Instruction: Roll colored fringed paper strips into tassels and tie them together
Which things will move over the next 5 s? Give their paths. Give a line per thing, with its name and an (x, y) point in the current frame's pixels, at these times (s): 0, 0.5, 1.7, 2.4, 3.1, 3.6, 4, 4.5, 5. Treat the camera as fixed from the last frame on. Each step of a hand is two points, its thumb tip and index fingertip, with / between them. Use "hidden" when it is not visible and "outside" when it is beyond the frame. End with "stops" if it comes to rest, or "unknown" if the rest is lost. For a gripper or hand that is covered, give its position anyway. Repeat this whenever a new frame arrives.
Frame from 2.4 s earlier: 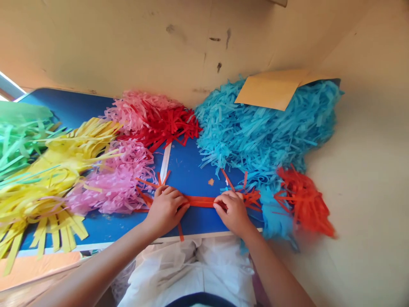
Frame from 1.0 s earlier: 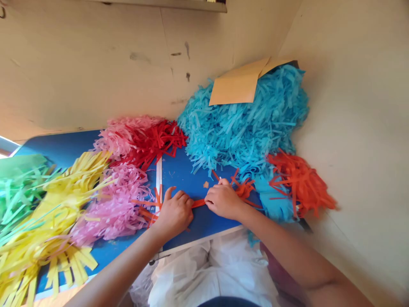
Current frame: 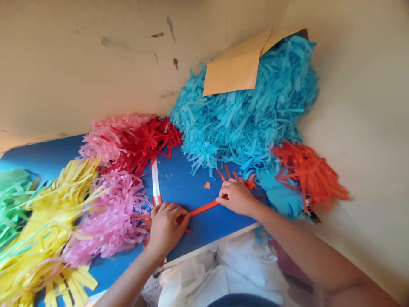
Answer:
orange fringed paper tassel: (204, 208) (201, 210) (203, 215) (204, 214) (206, 214) (210, 218) (209, 244) (225, 284) (225, 300)
left hand: (188, 213)/(187, 219) (189, 215)/(201, 214) (193, 216)/(194, 223) (192, 217)/(195, 219) (203, 215)/(200, 213) (201, 217)/(200, 220) (203, 253)/(210, 247) (218, 292)/(228, 289) (219, 287)/(228, 287)
right hand: (218, 198)/(222, 203) (209, 208)/(209, 211) (214, 210)/(213, 213) (217, 208)/(216, 210) (224, 219)/(215, 214) (220, 221)/(214, 217) (217, 241)/(211, 243) (227, 270)/(219, 254) (233, 285)/(219, 258)

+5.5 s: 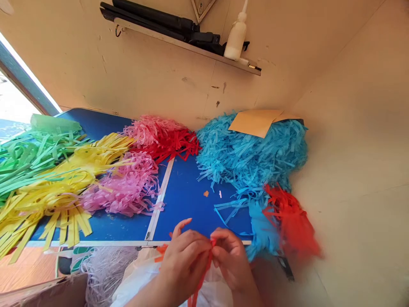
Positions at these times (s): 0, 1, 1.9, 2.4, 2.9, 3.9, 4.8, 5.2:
orange fringed paper tassel: (206, 263) (198, 256) (197, 264) (196, 269) (195, 279) (194, 261) (194, 262) (193, 271)
left hand: (204, 245)/(212, 254) (207, 246)/(209, 244) (208, 240)/(205, 247) (205, 244)/(209, 249) (207, 245)/(212, 251) (206, 255)/(209, 257) (206, 259)/(205, 252) (205, 256)/(206, 261)
right hand: (213, 250)/(213, 237) (235, 195)/(232, 192) (216, 244)/(214, 245) (214, 245)/(210, 249) (214, 246)/(209, 249) (216, 251)/(212, 257) (214, 255)/(212, 260) (214, 257)/(210, 261)

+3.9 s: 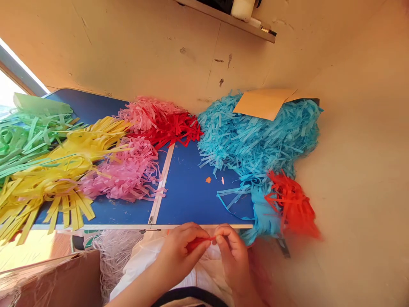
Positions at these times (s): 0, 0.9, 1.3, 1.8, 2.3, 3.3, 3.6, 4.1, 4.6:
orange fringed paper tassel: (197, 245) (196, 245) (194, 254) (189, 259) (207, 278) (203, 273) (199, 271) (196, 272) (191, 268)
thin white ribbon: hidden hidden hidden hidden (242, 270) (222, 249) (214, 248) (205, 239) (265, 228)
left hand: (209, 239)/(211, 240) (209, 243)/(207, 237) (207, 240)/(209, 245) (197, 243)/(194, 246) (236, 269)/(227, 274) (214, 246)/(209, 242) (209, 245)/(204, 241) (206, 250)/(201, 250) (203, 253)/(207, 257)
right hand: (219, 235)/(215, 241) (217, 239)/(214, 243) (217, 241)/(213, 245) (230, 261)/(228, 262) (254, 267)/(250, 270) (233, 259)/(225, 260) (224, 253)/(218, 255) (208, 254)/(208, 233) outside

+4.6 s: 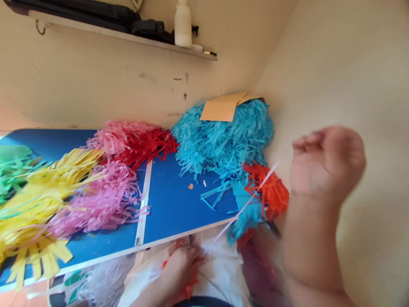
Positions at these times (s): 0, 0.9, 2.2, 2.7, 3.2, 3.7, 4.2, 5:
orange fringed paper tassel: (189, 280) hidden hidden hidden (170, 265) stops
blue fringed paper sheet: (247, 205) (245, 204) (134, 182) (65, 201) (155, 197) (171, 205) (177, 211) (179, 210)
thin white ribbon: (238, 215) (215, 187) stops
left hand: (198, 260)/(202, 263) (230, 231)/(232, 227) (109, 178)/(120, 173) (15, 227)/(43, 204) (136, 219)/(152, 206) (174, 224)/(178, 215) (165, 223)/(172, 222) (166, 203)/(161, 211)
right hand: (316, 130)/(314, 135) (245, 195)/(244, 198) (134, 208)/(118, 207) (28, 257)/(14, 226) unknown

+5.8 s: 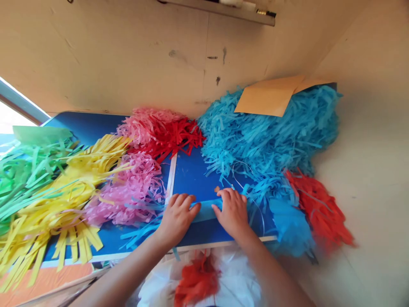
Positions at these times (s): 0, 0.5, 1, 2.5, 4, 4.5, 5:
blue fringed paper sheet: (206, 211) (203, 209) (203, 207) (200, 205) stops
left hand: (194, 208)/(196, 206) (188, 215)/(195, 215) (191, 210)/(194, 214) (193, 213)/(194, 212) (186, 207)/(187, 207) (195, 208)/(195, 211) (187, 209)/(190, 212)
right hand: (216, 203)/(217, 196) (221, 215)/(209, 210) (216, 212)/(212, 208) (207, 210)/(210, 209) (213, 199)/(215, 197) (201, 201)/(203, 204) (208, 203)/(209, 207)

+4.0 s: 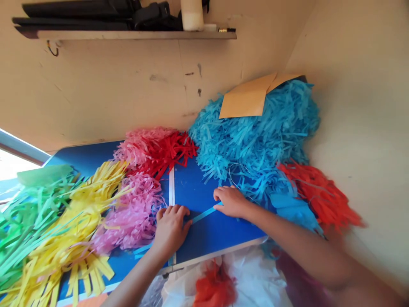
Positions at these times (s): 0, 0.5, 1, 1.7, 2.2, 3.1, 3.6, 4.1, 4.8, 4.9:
blue fringed paper sheet: (203, 215) (200, 216) (202, 218) (203, 217) (199, 219) (201, 273) (166, 273) (168, 269) (206, 271) (207, 272)
left hand: (190, 219)/(191, 219) (199, 219)/(199, 222) (190, 221)/(194, 224) (191, 221)/(190, 224) (195, 223)/(199, 226) (189, 261)/(194, 261) (161, 257)/(162, 257) (159, 254)/(167, 253) (212, 261)/(216, 266) (213, 262)/(218, 267)
right hand: (216, 206)/(217, 204) (203, 211)/(207, 213) (211, 211)/(213, 215) (217, 209)/(218, 211) (203, 216)/(205, 219) (196, 263)/(201, 257) (169, 223)/(172, 224) (179, 179)/(174, 180) (222, 258)/(224, 256) (226, 258)/(227, 255)

